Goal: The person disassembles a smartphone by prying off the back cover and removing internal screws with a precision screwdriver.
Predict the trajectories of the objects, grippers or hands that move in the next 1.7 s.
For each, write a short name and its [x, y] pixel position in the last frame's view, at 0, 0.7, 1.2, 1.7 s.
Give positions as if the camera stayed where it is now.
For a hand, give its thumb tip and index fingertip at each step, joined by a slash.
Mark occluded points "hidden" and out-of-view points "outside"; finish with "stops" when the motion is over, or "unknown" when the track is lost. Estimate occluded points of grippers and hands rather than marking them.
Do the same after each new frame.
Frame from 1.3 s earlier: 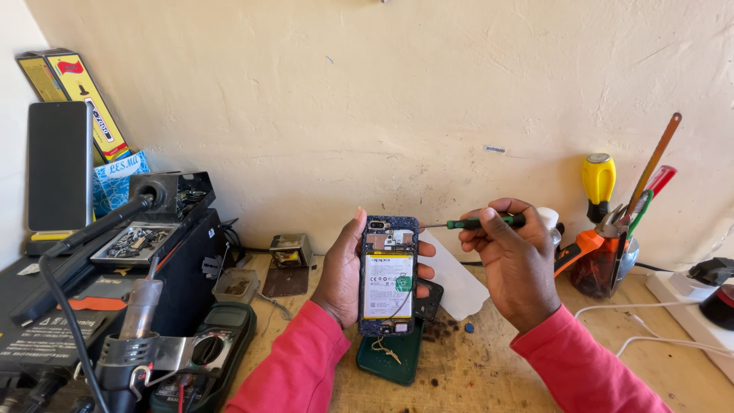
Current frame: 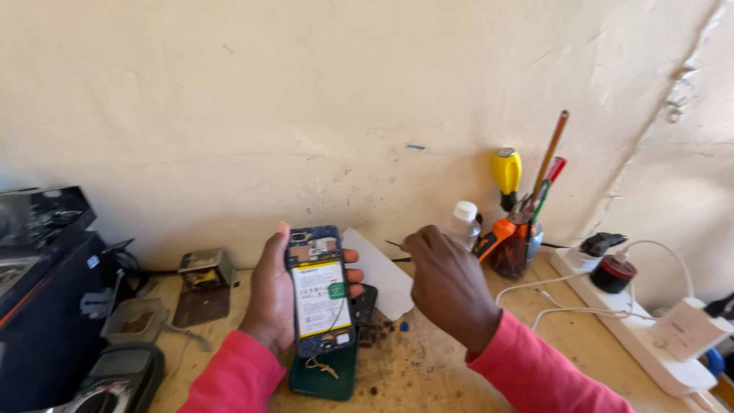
green and black precision screwdriver: [411, 249] [457, 244] [577, 187] [535, 212]
right hand: [436, 267]/[409, 254] [456, 239]/[452, 229] [575, 162]/[601, 156] [550, 180]/[549, 202]

